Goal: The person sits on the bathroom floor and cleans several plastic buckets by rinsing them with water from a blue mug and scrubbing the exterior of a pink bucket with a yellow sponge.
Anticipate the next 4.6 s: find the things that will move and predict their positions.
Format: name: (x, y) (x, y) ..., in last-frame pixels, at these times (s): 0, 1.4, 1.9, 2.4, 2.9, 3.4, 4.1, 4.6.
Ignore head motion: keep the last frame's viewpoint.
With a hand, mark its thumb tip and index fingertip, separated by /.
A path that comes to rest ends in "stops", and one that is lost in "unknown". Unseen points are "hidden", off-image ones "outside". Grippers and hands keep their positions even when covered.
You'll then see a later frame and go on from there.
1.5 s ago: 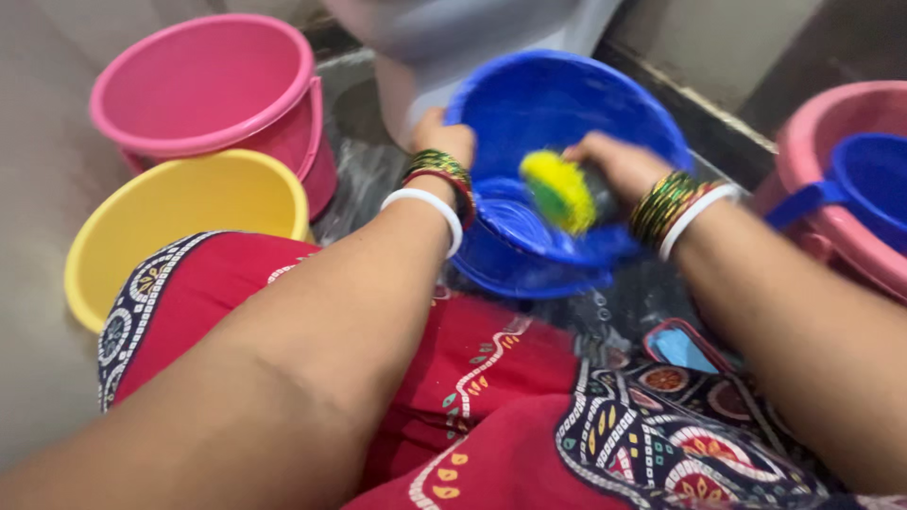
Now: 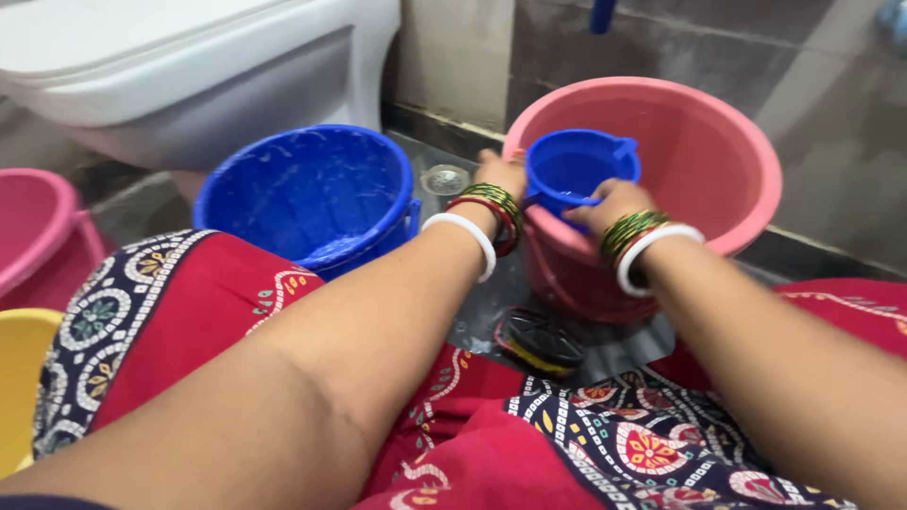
blue plastic bucket: (309, 203) (309, 203) (309, 203) (309, 203) (369, 205) (377, 173) (379, 239) (414, 254)
blue plastic mug: (578, 173) (596, 259) (558, 232) (547, 124) (571, 168) (624, 148) (573, 167) (527, 141)
salmon-pink plastic bucket: (645, 191) (592, 167) (603, 165) (596, 195) (536, 171) stops
left hand: (519, 150)/(491, 160) (516, 206)/(486, 185) (527, 203)/(484, 175) (525, 186)/(514, 196) (389, 164)/(368, 166) (272, 198)/(281, 219) (268, 209)/(275, 216) (340, 203)/(318, 187)
right hand: (570, 218)/(595, 212) (590, 282)/(587, 256) (569, 248)/(582, 230) (557, 118)/(585, 108) (577, 170)/(565, 152) (477, 100)/(486, 103) (590, 188)/(597, 181) (511, 138)/(515, 111)

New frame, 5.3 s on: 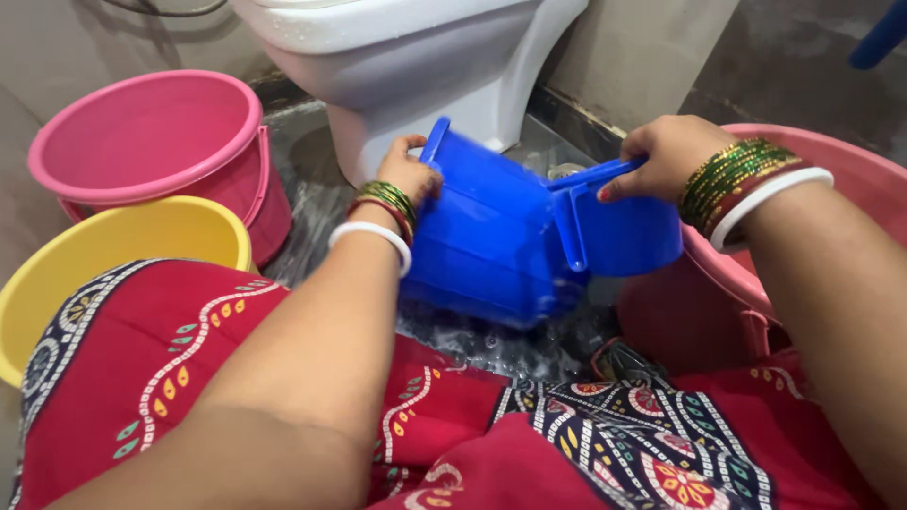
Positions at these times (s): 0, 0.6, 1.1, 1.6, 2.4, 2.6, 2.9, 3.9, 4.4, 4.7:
blue plastic bucket: (489, 234) (478, 273) (468, 253) (468, 264) (475, 238) (464, 237) (465, 251) (535, 268) (528, 206) (497, 197)
blue plastic mug: (619, 222) (557, 240) (608, 312) (584, 247) (560, 273) (576, 316) (579, 252) (588, 59) (765, 82) (752, 244)
left hand: (438, 178)/(418, 141) (464, 178)/(459, 156) (431, 187)/(435, 148) (437, 192)/(443, 165) (480, 118)/(457, 98) (460, 126)/(436, 137) (469, 133)/(485, 123) (521, 144)/(466, 137) (477, 136)/(449, 90) (420, 140)/(406, 123)
right hand: (605, 195)/(631, 165) (511, 220)/(518, 181) (592, 284)/(609, 248) (554, 217)/(587, 184) (563, 268)/(580, 242) (564, 282)/(583, 256) (540, 196)/(571, 181) (609, 26)/(570, 77) (879, 21)/(838, 64) (756, 222)/(794, 225)

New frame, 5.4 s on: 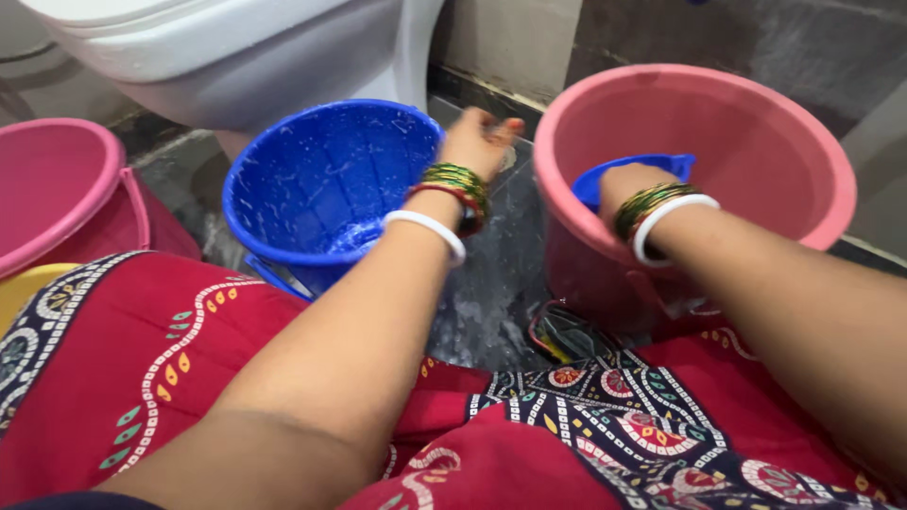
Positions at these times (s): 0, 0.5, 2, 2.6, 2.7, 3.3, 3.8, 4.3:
blue plastic bucket: (337, 198) (337, 198) (337, 198) (337, 198) (340, 209) (355, 205) (364, 215) (381, 221)
blue plastic mug: (624, 181) (615, 244) (591, 206) (587, 98) (546, 119) (515, 173) (520, 217) (513, 196)
salmon-pink plastic bucket: (687, 191) (668, 198) (639, 188) (617, 212) stops
left hand: (522, 123)/(485, 119) (506, 209)/(501, 195) (531, 162)/(510, 167) (457, 143)/(444, 139) (438, 149)/(440, 152) (442, 173)/(458, 158) (429, 239)/(438, 235) (428, 271)/(428, 262)
right hand: (607, 217)/(610, 215) (621, 228)/(612, 217) (606, 220)/(620, 191) (582, 65)/(600, 43) (541, 65)/(567, 56) (485, 146)/(530, 121) (501, 214)/(521, 173) (518, 221)/(510, 171)

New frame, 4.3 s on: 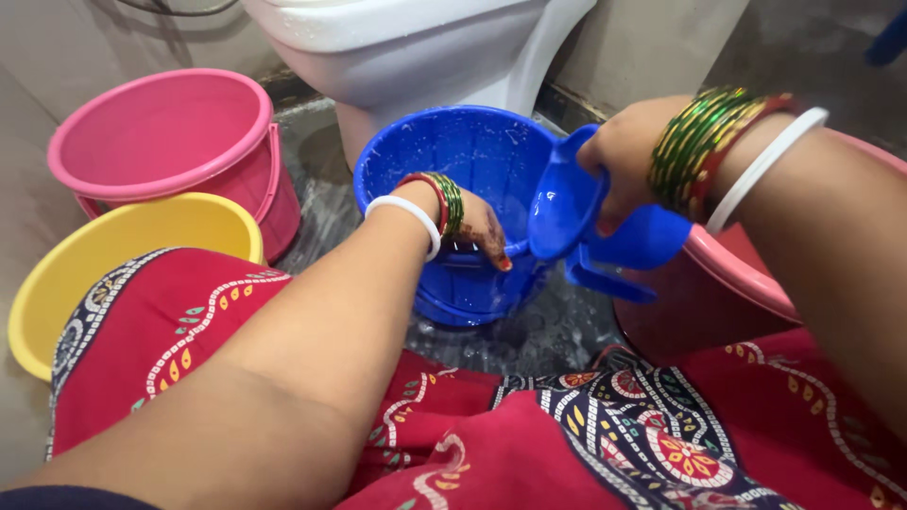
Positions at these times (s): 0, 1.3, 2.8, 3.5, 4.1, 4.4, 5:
blue plastic bucket: (468, 210) (478, 212) (486, 203) (489, 218) (487, 199) (514, 184) (547, 110)
blue plastic mug: (609, 210) (569, 197) (543, 177) (502, 164) (641, 127) (694, 93) (717, 89)
left hand: (498, 268)/(497, 260) (531, 264)/(536, 265) (517, 250)/(512, 230) (484, 257)/(476, 238) (402, 183)/(393, 184) (403, 167)/(397, 154) (483, 127)/(506, 60)
right hand: (610, 236)/(611, 184) (602, 233)/(581, 184) (579, 195)/(554, 172) (540, 172)/(523, 159) (637, 158)/(678, 123) (688, 118)/(740, 96) (700, 120)/(755, 98)

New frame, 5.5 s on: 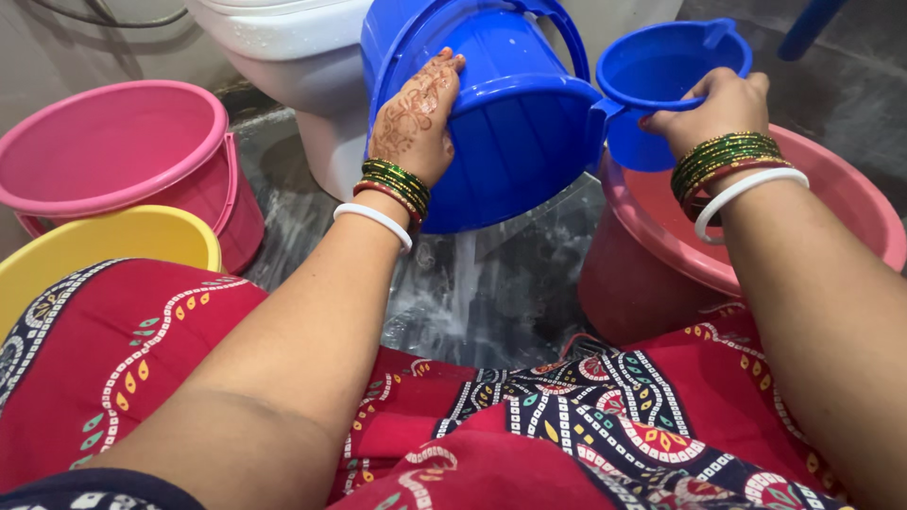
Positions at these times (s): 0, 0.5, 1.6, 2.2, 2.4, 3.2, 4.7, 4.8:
blue plastic bucket: (485, 111) (479, 177) (394, 163) stops
blue plastic mug: (662, 92) (685, 96) (754, 156) outside outside (629, 288) (821, 111) (766, 100)
salmon-pink plastic bucket: (723, 234) (723, 234) (697, 216) (727, 198) (746, 192) hidden (662, 225) (530, 238)
left hand: (434, 120)/(461, 63) (398, 149)/(393, 126) (599, 174)/(537, 173) (557, 159)/(549, 146) (574, 146)/(570, 115) (607, 88)/outside (576, 138)/(567, 144) (568, 148)/(569, 155)
right hand: (647, 127)/(699, 107) (669, 120)/(719, 102) (744, 193)/(799, 167) (902, 138)/outside outside (635, 302)/(670, 290) (841, 116)/outside (789, 97)/(876, 92)

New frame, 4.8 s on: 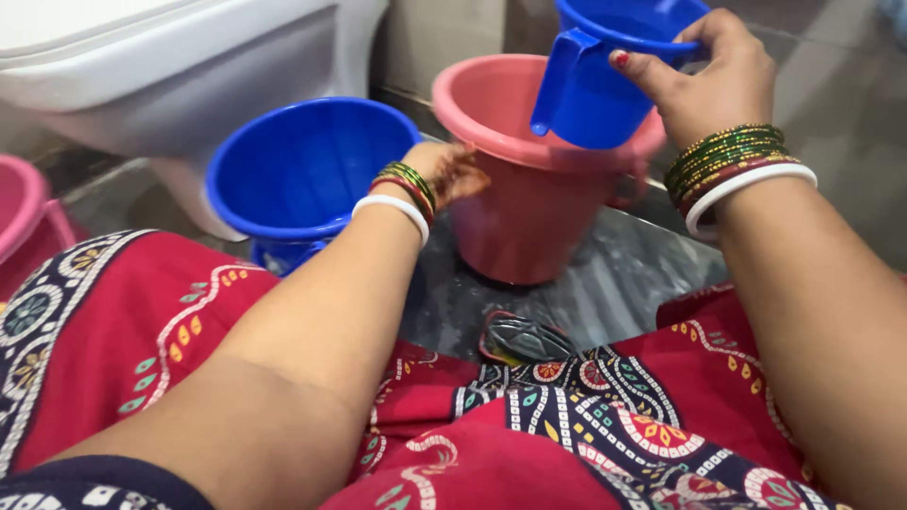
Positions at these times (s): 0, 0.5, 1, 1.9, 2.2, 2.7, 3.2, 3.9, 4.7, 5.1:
blue plastic bucket: (312, 177) (308, 199) (301, 220) (318, 219) (333, 217) (317, 223) (352, 277) (297, 208) (302, 197) (330, 210)
blue plastic mug: (612, 71) (421, 178) (420, 205) (453, 201) (446, 226) (481, 210) (438, 233) (473, 161) (495, 139) (492, 123)
left hand: (473, 141)/(477, 147) (384, 246)/(384, 223) (325, 264)/(332, 246) (393, 235)/(382, 240) (392, 245)/(396, 235) (361, 208)/(354, 196) (345, 198)/(315, 206) (174, 207)/(190, 238) (167, 213)/(166, 258) (174, 214)/(171, 258)
right hand: (627, 66)/(684, 53) (424, 155)/(462, 126) (417, 203)/(438, 162) (437, 186)/(452, 145) (421, 206)/(449, 172) (486, 188)/(516, 164) (418, 209)/(448, 181) (474, 122)/(513, 110) (500, 129)/(524, 94) (498, 133)/(516, 86)

